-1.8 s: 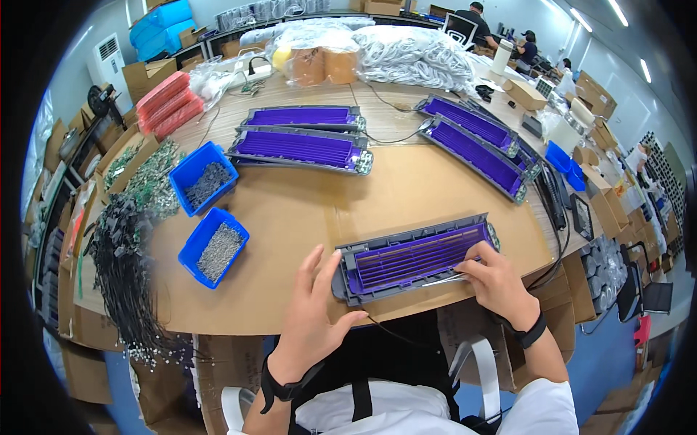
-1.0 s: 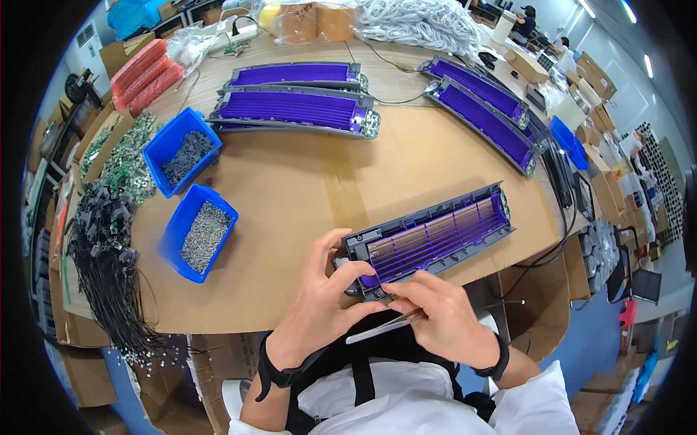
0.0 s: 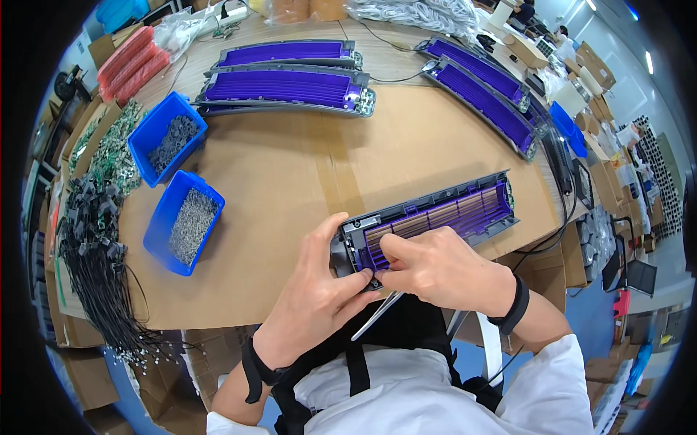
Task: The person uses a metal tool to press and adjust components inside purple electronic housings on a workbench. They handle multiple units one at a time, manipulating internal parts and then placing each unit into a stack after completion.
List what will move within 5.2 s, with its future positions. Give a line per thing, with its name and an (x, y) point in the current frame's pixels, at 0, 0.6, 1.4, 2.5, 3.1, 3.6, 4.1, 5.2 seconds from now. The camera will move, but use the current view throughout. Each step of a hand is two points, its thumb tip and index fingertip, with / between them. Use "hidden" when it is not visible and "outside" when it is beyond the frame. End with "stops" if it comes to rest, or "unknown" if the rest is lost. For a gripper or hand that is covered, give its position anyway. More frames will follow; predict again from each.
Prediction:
metal tweezers: (378, 313) (411, 299) (369, 308) (413, 306) (393, 312) (402, 290) (425, 296) (442, 237)
purple and gray housing: (427, 225) (433, 232) (394, 235) (374, 231) (367, 224) (353, 211) (364, 213) (342, 200)
left hand: (370, 299)/(367, 277) (367, 293)/(374, 277) (331, 278)/(345, 265) (332, 265)/(354, 252) (312, 258)/(333, 242) (367, 264)/(376, 249) (368, 267)/(383, 254) (417, 275)/(411, 263)
right hand: (399, 283)/(397, 277) (435, 269)/(405, 270) (396, 274)/(396, 267) (442, 275)/(418, 269) (422, 279)/(409, 271) (431, 257)/(410, 250) (452, 266)/(433, 259) (440, 271)/(437, 274)

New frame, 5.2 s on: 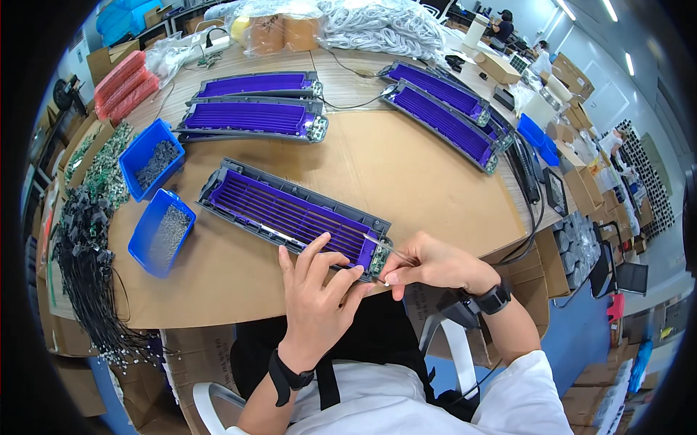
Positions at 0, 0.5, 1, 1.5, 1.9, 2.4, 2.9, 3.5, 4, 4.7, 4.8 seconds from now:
metal tweezers: (390, 249) (398, 252) (375, 265) (385, 255) (371, 254) hidden hidden (432, 219) (436, 261) (392, 263) (396, 257)
left hand: (366, 286)/(358, 274) (366, 286)/(359, 273) (368, 285)/(357, 272) (366, 287)/(361, 272) (365, 285)/(365, 270) (363, 286)/(365, 270) (363, 295)/(364, 278) (363, 285)/(358, 266) (362, 285)/(339, 262) (367, 284)/(344, 262) (366, 284)/(348, 266)
right hand: (389, 282)/(387, 285) (387, 268)/(386, 267) (390, 256)/(378, 252) (388, 258)/(376, 254) (382, 259)/(383, 251) (413, 284)/(390, 253) (411, 295)/(381, 259) (415, 246)/(402, 228) (389, 269)/(387, 256) (367, 271)/(366, 266) (370, 267)/(370, 264)

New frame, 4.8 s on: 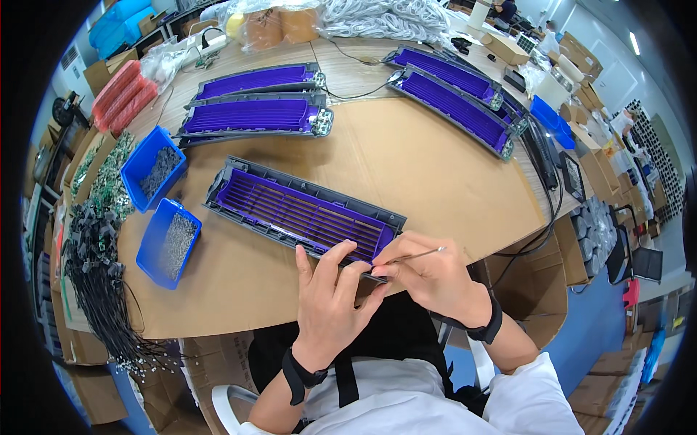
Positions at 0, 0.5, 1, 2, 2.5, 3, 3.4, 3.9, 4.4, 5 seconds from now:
metal tweezers: (412, 257) (426, 239) (402, 225) (359, 257) (357, 219) (290, 107) (400, 72) (472, 133) (484, 237) (313, 290)
purple and gray housing: (303, 215) (305, 217) (309, 216) (301, 215) (294, 206) (245, 110) (243, 103) stops
purple and gray housing: (454, 110) (454, 110) (454, 110) (454, 110) (454, 110) (454, 110) (454, 110) (449, 110) (418, 202) (395, 213)
left hand: (381, 284)/(362, 266) (374, 286)/(368, 271) (377, 285)/(371, 275) (375, 287)/(359, 256) (348, 294)/(341, 294) (333, 291)/(327, 284) (323, 286)/(318, 282) (319, 281)/(314, 279) (334, 287)/(293, 236) (348, 289)/(290, 230)
right hand: (385, 268)/(384, 265) (394, 260)/(392, 257) (381, 255)/(384, 250) (393, 254)/(386, 252) (375, 215)/(372, 196) (311, 103)/(304, 89) (411, 88)/(415, 78) (496, 145)/(492, 137) (499, 220)/(487, 209) (340, 270)/(348, 259)

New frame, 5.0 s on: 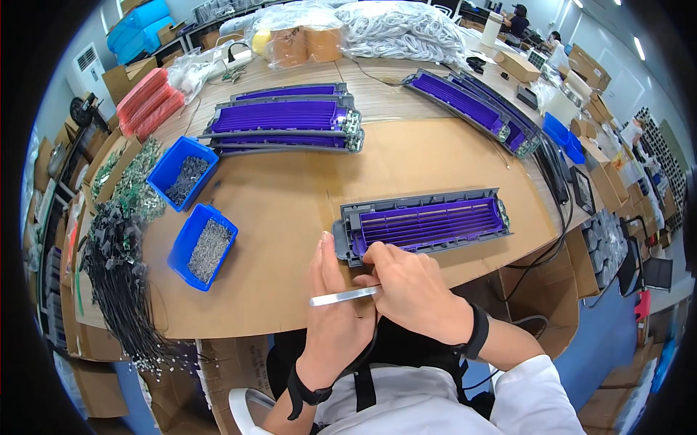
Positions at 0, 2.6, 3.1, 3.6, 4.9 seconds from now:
metal tweezers: (345, 295) (387, 327) (387, 330) (409, 309) (376, 318)
purple and gray housing: (423, 225) (411, 251) (413, 252) (414, 253) (375, 264)
left hand: (377, 295)/(328, 238) (365, 317)/(359, 303) (365, 316)/(364, 297) (363, 318)/(370, 303) (285, 313)/(278, 290)
right hand: (370, 277)/(378, 267) (402, 296)/(392, 295) (401, 302)/(384, 296) (430, 281)/(407, 282) (393, 292)/(374, 291)

